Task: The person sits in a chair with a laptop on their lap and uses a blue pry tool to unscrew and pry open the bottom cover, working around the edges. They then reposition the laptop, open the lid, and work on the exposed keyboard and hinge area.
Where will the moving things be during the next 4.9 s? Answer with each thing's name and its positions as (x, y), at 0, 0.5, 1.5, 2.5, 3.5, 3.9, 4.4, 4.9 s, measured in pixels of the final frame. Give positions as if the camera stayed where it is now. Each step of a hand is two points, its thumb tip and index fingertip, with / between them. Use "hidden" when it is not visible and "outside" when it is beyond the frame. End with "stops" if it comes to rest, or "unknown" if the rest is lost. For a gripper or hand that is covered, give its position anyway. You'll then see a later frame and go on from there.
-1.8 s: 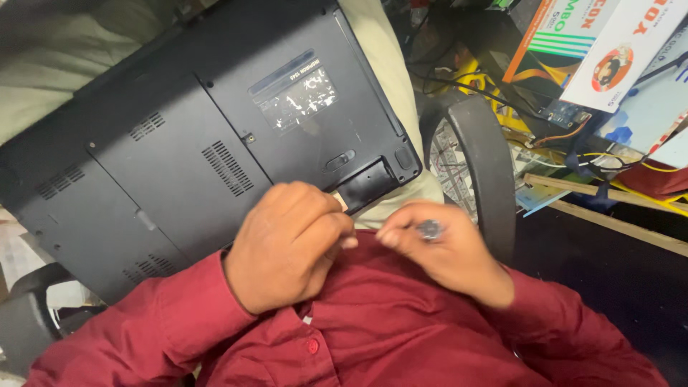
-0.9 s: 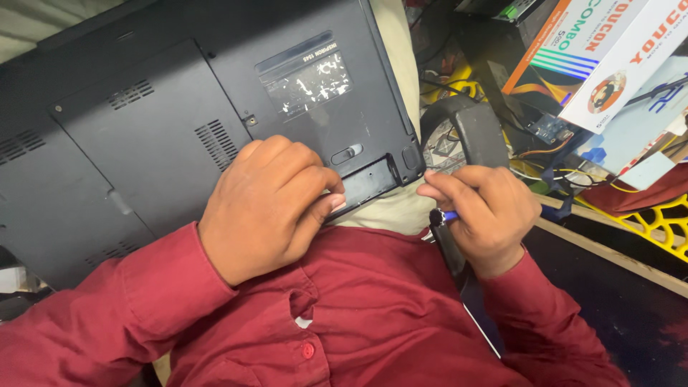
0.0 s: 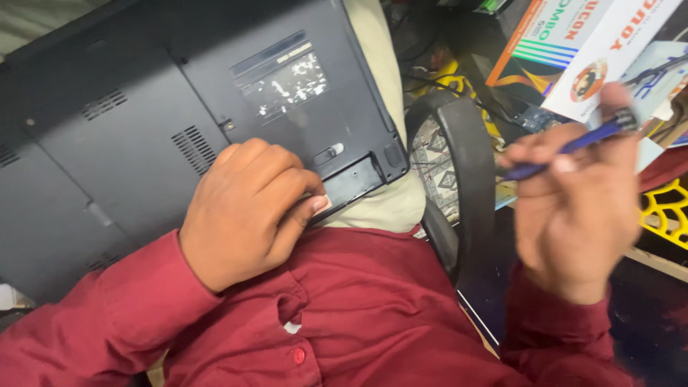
blue screwdriver: (564, 148) (464, 186) (427, 188) (424, 200) (504, 224) (412, 196) (416, 181) (449, 187)
left hand: (318, 203)/(313, 193) (321, 203)/(313, 193) (318, 209)/(310, 197) (355, 143)/(340, 144) (342, 133)/(350, 141) (349, 147)/(351, 151) (359, 161)/(359, 155) (353, 149)/(357, 145)
right hand: (561, 161)/(606, 105) (461, 186)/(519, 180) (431, 188)/(450, 191) (434, 198)/(438, 196) (449, 195)/(467, 184) (360, 163)/(372, 154) (380, 156)/(389, 151) (385, 187)/(391, 193)

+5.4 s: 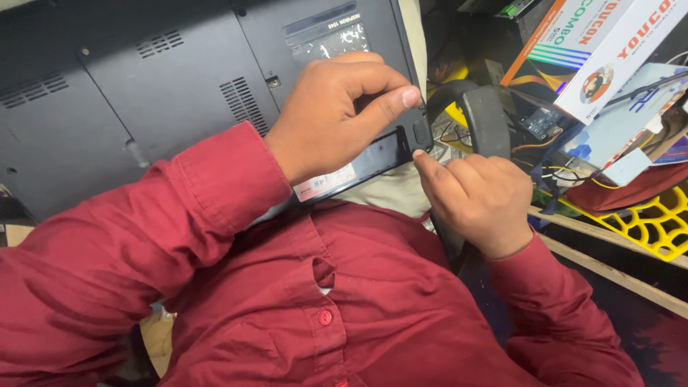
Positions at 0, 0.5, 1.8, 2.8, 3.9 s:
black Dell laptop: (210, 88) (210, 88) (210, 88) (223, 115) (233, 119)
blue screwdriver: (522, 152) (553, 160) hidden (448, 151) (573, 145)
left hand: (410, 97)/(407, 97) (408, 97)/(404, 97) (411, 90)/(409, 92) (250, 43)/(177, 5) (266, 28)/(195, 33)
right hand: (424, 159)/(423, 162) (539, 168)/(582, 133) (460, 177)/(458, 169) (462, 145)/(476, 141) (539, 126)/(653, 141)

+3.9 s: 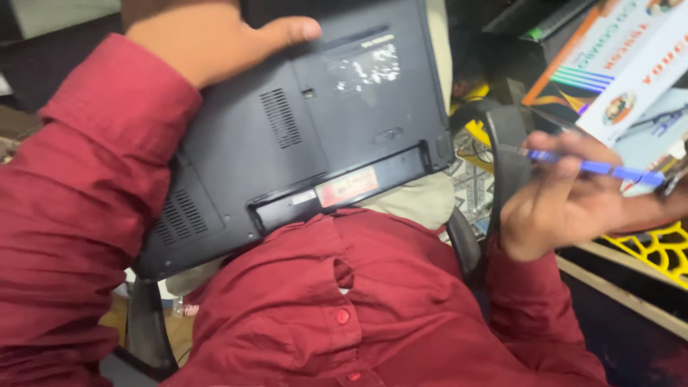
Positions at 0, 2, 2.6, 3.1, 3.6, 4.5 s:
black Dell laptop: (263, 124) (220, 124) (236, 155) (273, 151) (299, 134) (297, 133)
blue screwdriver: (591, 167) hidden outside (549, 25) (538, 30) (510, 38)
left hand: (303, 43)/(237, 44) (249, 34)/outside (316, 124)/(238, 4) (313, 128)/outside (312, 130)/outside (282, 119)/outside

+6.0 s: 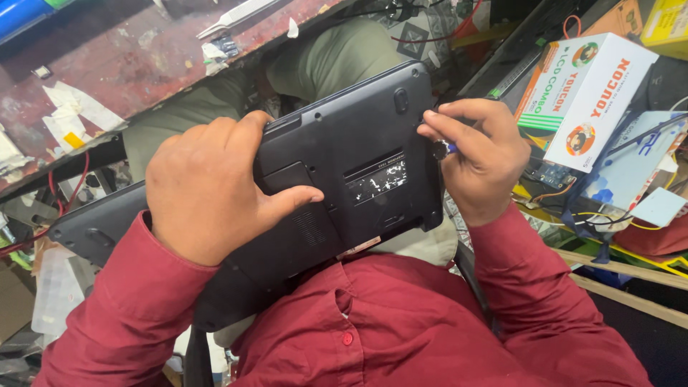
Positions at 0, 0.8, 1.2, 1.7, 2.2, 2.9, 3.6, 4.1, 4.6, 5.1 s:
blue screwdriver: (448, 147) (514, 137) (492, 140) (456, 138) (451, 130) (477, 90) (446, 118) (455, 101) (444, 88) (423, 82)
left hand: (314, 199)/(260, 120) (314, 187)/(260, 121) (313, 179)/(264, 116) (313, 179)/(261, 121) (315, 176)/(263, 123) (284, 121)/(285, 111) (295, 180)/(262, 106) (301, 176)/(263, 107) (296, 174)/(250, 108) (285, 177)/(233, 111)
right hand: (455, 136)/(431, 113) (505, 135)/(579, 129) (482, 143)/(551, 149) (449, 139)/(482, 148) (454, 127)/(469, 126) (491, 92)/(517, 65) (456, 117)/(469, 106) (454, 99)/(484, 85) (462, 81)/(478, 61) (433, 71)/(446, 56)

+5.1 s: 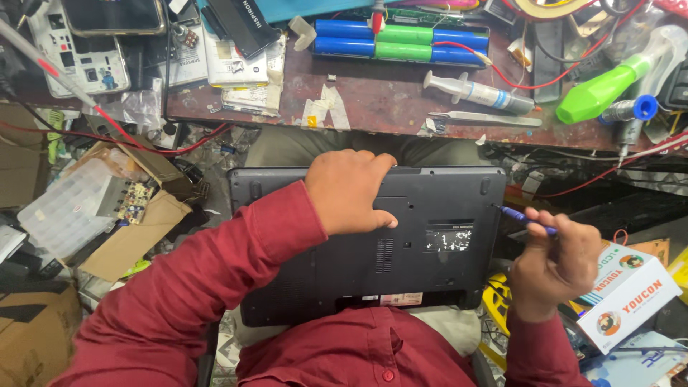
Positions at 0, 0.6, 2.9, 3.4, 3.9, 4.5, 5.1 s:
black Dell laptop: (365, 245) (387, 248) hidden (381, 231) (367, 231) (375, 231) (399, 232)
blue screwdriver: (529, 221) (548, 257) (489, 193) (476, 190) (466, 196) (500, 187) hidden
left hand: (392, 226)/(387, 164) (415, 236)/(420, 178) unknown
right hand: (539, 219)/(555, 215) (554, 252)/(569, 253) (493, 202)/(482, 211) (475, 202)/(476, 188) (464, 205)/(468, 181) (493, 191)/(487, 181) (526, 185)/(507, 185)

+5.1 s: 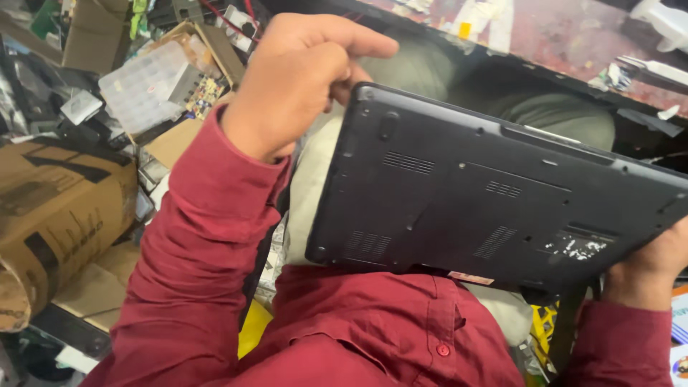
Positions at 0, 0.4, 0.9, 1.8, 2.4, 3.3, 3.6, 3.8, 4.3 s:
black Dell laptop: (489, 199) (483, 189) (477, 184) (531, 203) (466, 246) (430, 297) (437, 236) (440, 248) (470, 183)
left hand: (338, 61)/(383, 52) (351, 48)/(392, 37) (360, 32)/(384, 29) (362, 21)/(354, 60) (499, 327)/(515, 292) outside (362, 354)/(372, 329) (352, 93)/(344, 58) (354, 29)/outside
right hand: (662, 189)/(635, 182) (663, 180)/(635, 169) (645, 177)/(626, 154) outside outside outside outside outside outside

